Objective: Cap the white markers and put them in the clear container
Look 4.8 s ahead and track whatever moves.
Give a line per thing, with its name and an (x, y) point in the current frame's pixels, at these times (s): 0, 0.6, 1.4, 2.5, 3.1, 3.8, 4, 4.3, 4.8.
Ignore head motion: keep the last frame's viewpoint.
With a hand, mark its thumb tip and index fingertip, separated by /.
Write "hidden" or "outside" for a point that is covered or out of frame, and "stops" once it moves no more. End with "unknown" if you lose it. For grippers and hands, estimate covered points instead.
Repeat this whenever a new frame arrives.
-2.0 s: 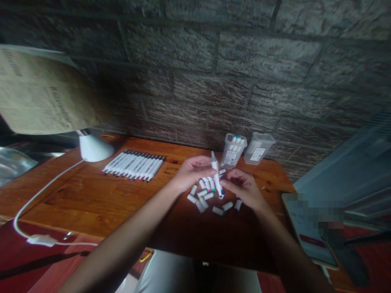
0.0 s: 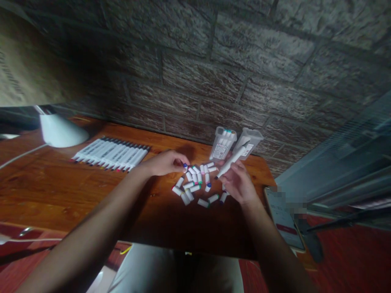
white dual-tip marker: (231, 162) (243, 162) (239, 156) (238, 159) (237, 164) (258, 159) (253, 160) stops
white cap with purple end: (186, 167) (198, 156) (203, 161) (206, 164) (204, 160) (201, 157) (202, 157) (202, 159) (202, 164)
left hand: (188, 172)/(191, 169) (197, 161)/(198, 151) (203, 167)/(205, 156) (205, 169)/(208, 164) (206, 167)/(209, 160) (202, 161)/(205, 155) (202, 162)/(206, 156) (202, 164)/(206, 158) (203, 173)/(205, 164)
right hand: (229, 164)/(225, 160) (247, 160)/(243, 155) (240, 156)/(239, 151) (239, 157)/(236, 152) (226, 161)/(225, 160) (248, 152)/(246, 155) (241, 154)/(241, 156) stops

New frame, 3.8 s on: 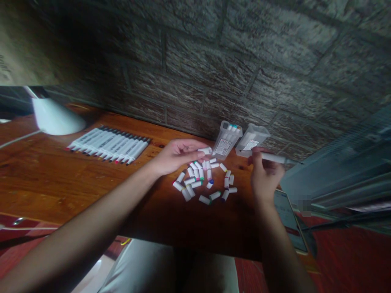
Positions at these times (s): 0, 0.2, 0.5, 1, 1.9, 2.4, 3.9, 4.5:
white dual-tip marker: (266, 156) (260, 156) (260, 155) (258, 155) (254, 155) (243, 162) (253, 156) (253, 155)
white cap with purple end: (205, 151) (206, 151) (206, 153) (206, 159) (206, 158) (204, 157) (202, 158) (204, 160)
left hand: (206, 155)/(210, 149) (206, 157)/(211, 151) (206, 159)/(210, 152) (207, 168)/(208, 158) (206, 164)/(208, 157) (206, 162)/(206, 155) (202, 163)/(203, 154) (203, 167)/(206, 157)
right hand: (256, 148)/(253, 151) (248, 150)/(247, 152) (251, 149)/(249, 151) (248, 150)/(246, 151) (247, 152)/(245, 150) (232, 158)/(231, 156) (242, 152)/(241, 155) (247, 153)/(248, 149)

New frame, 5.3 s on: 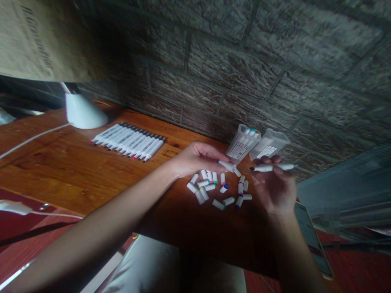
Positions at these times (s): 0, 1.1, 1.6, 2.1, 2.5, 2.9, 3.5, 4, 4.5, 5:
white dual-tip marker: (272, 168) (260, 162) (268, 163) (271, 160) (281, 158) (273, 164) (268, 171) (286, 169) (289, 167) (289, 173)
white cap with purple end: (226, 165) (218, 148) (218, 146) (227, 158) (227, 160) (226, 160) (226, 165) (226, 165) (227, 168) (229, 171)
left hand: (225, 172)/(229, 161) (221, 142)/(219, 147) (220, 139)/(214, 146) (228, 165)/(229, 161) (228, 171)/(225, 161) (227, 167)/(224, 159) (227, 171)/(226, 164) (227, 171)/(225, 163) (230, 174)/(225, 166) (229, 176)/(225, 170)
right hand: (273, 168)/(278, 162) (265, 161)/(266, 160) (273, 167)/(267, 153) (270, 161)/(262, 154) (286, 157)/(274, 153) (274, 160)/(264, 159) (255, 169)/(252, 171) (276, 163)/(268, 166) (286, 160)/(274, 166) (285, 167)/(274, 172)

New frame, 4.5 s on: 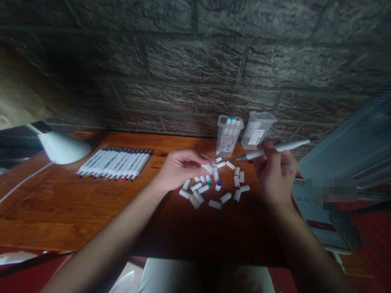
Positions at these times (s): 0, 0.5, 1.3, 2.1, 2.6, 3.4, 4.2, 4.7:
white dual-tip marker: (272, 150) (270, 157) (266, 164) (272, 157) (270, 153) (264, 152) (260, 152) (258, 152)
white cap with purple end: (208, 168) (211, 171) (213, 173) (209, 170) (208, 160) (191, 165) hidden hidden
left hand: (212, 174)/(206, 167) (212, 176)/(207, 170) (215, 179)/(210, 171) (213, 175)/(205, 170) (208, 159)/(212, 156) (197, 159)/(192, 162) (203, 178)/(208, 180) (209, 182)/(215, 182)
right hand: (267, 143)/(258, 152) (264, 152)/(256, 159) (249, 162)/(244, 170) (259, 153)/(254, 163) (262, 148)/(256, 155) (254, 150)/(249, 155) (248, 146)/(247, 159) (248, 146)/(248, 159)

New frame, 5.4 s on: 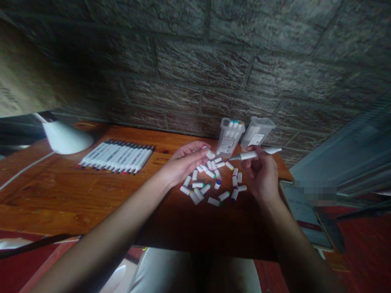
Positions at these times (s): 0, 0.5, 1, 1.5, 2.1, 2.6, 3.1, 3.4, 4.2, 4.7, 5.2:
white dual-tip marker: (254, 155) (251, 161) (247, 167) (263, 161) (264, 159) (264, 160) (251, 162) (248, 163) (223, 182) (225, 187) (225, 188)
white cap with pink end: (210, 154) (213, 154) (213, 156) (208, 153) (202, 149) (197, 151) (201, 154) (202, 155) (206, 151) (208, 155) (210, 157)
left hand: (209, 152)/(209, 147) (212, 154)/(211, 150) (213, 156)/(213, 153) (206, 153)/(208, 149) (200, 148)/(205, 148) (198, 145)/(205, 147) (199, 149)/(207, 149) (201, 150)/(207, 150) (203, 150)/(207, 146) (204, 154)/(211, 148) (207, 156)/(212, 150)

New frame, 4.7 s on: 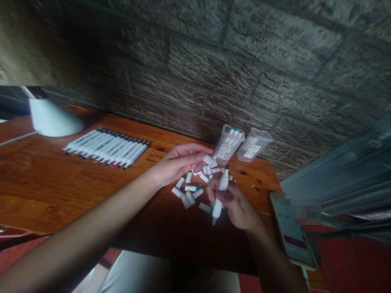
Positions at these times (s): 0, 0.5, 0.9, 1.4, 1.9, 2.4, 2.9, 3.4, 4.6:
white dual-tip marker: (221, 195) (221, 196) (222, 193) (218, 187) (219, 186) (240, 174) (236, 166) (233, 168) (244, 166)
white cap with pink end: (210, 160) (211, 163) (207, 158) (205, 157) (207, 164) (208, 164) (212, 168) (209, 169) (213, 162)
left hand: (205, 158)/(212, 153) (207, 161)/(213, 155) (209, 164)/(211, 156) (206, 163)/(209, 151) (208, 171)/(206, 162) (208, 173)/(208, 161) (211, 177)/(215, 166) (212, 177)/(213, 168) (212, 168)/(213, 159)
right hand: (215, 191)/(213, 203) (214, 192)/(213, 202) (215, 187)/(215, 198) (208, 187)/(206, 194) (208, 187)/(209, 196) (241, 159)/(230, 173) (240, 161)/(237, 169) (236, 162)/(229, 167) (237, 160)/(229, 174)

